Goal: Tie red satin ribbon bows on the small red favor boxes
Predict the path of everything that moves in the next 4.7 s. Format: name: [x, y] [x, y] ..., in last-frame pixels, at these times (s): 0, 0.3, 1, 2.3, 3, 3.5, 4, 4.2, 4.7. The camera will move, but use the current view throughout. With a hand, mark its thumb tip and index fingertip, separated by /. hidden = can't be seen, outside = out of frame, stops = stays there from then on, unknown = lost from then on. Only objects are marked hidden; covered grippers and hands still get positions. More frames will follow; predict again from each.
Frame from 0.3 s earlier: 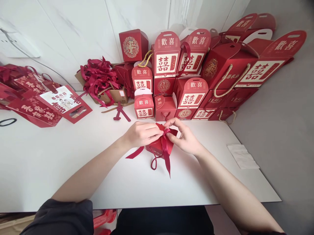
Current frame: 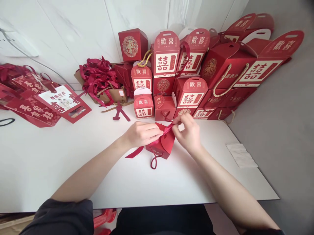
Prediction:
red satin ribbon: [166, 131] [166, 131] [169, 134] [164, 135] [162, 136] [159, 137] [161, 138] [162, 137] [160, 135]
left hand: [160, 133]/[161, 135] [160, 134]/[162, 135] [160, 133]/[161, 136] [158, 133]/[158, 134] [157, 133]/[146, 139] [144, 144]/[142, 146] [156, 144]/[155, 146] [159, 137]/[159, 138] [163, 140]/[165, 135]
right hand: [175, 125]/[174, 126] [171, 127]/[169, 125] [171, 123]/[171, 138] [168, 133]/[171, 139] [172, 134]/[182, 139] [175, 136]/[184, 139] [174, 135]/[180, 139] [178, 134]/[183, 139] [166, 137]/[160, 138]

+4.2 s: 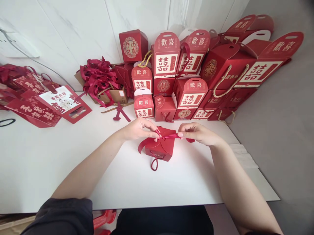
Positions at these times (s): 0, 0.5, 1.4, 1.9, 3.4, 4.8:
left hand: [160, 138]/[159, 139] [163, 140]/[165, 135] [164, 132]/[159, 134] [163, 131]/[158, 135] [161, 139]/[149, 134] [151, 138]/[153, 133]
right hand: [179, 135]/[184, 139] [167, 138]/[161, 139] [169, 128]/[169, 132] [165, 136]/[164, 137] [164, 135]/[161, 135] [174, 131]/[170, 129]

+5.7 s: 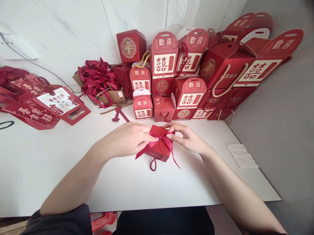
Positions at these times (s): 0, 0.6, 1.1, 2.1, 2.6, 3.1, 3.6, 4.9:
left hand: [149, 139]/[157, 144] [148, 139]/[149, 140] [146, 135]/[154, 140] [155, 144]/[148, 140] [155, 145]/[148, 141] [156, 145]/[151, 141] [156, 145]/[148, 140] [159, 144]/[151, 139]
right hand: [168, 136]/[170, 139] [168, 135]/[171, 139] [168, 135]/[172, 138] [170, 130]/[173, 139] [171, 127]/[168, 133] [171, 138]/[167, 137] [170, 130]/[180, 141] [170, 134]/[177, 142]

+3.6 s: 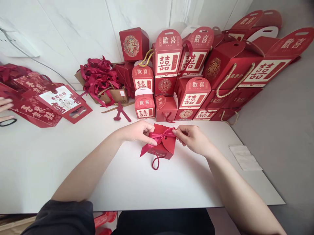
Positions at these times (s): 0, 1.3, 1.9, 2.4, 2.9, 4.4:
left hand: [158, 146]/[150, 140] [161, 144]/[153, 138] [148, 149]/[158, 138] [156, 150]/[152, 143] [155, 150]/[153, 143] [158, 145]/[149, 142]
right hand: [173, 130]/[183, 141] [173, 135]/[179, 143] [171, 131]/[176, 143] [176, 127]/[177, 130] [180, 143]/[188, 149] [173, 132]/[177, 137]

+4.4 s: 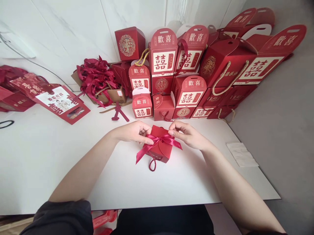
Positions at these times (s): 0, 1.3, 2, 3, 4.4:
small red favor box with cord loop: [159, 144] [159, 142] [158, 143] [165, 146] [12, 119]
red satin ribbon: [159, 139] [158, 136] [153, 139] [163, 142] outside
left hand: [155, 144]/[146, 142] [154, 144]/[147, 136] [157, 145]/[149, 138] [166, 139]/[165, 138] [72, 111]/[65, 107]
right hand: [169, 131]/[173, 135] [174, 141]/[178, 146] [158, 137]/[159, 138] [168, 126]/[164, 135] [171, 125]/[170, 129]

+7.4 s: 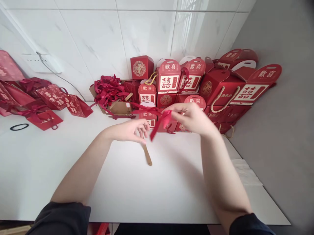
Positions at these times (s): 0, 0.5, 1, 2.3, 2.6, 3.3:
red satin ribbon: [163, 117] [194, 116] [250, 113] [162, 118] [168, 112] [172, 113]
red satin ribbon: [140, 109] [165, 131] [207, 168] [161, 158] stops
short tan strip: [147, 154] [143, 147] [123, 115] stops
left hand: [148, 144]/[149, 133] [140, 150]/[139, 145] [121, 117]/[120, 114] [159, 122]/[157, 126] [162, 127]/[162, 128] [164, 131]/[165, 133]

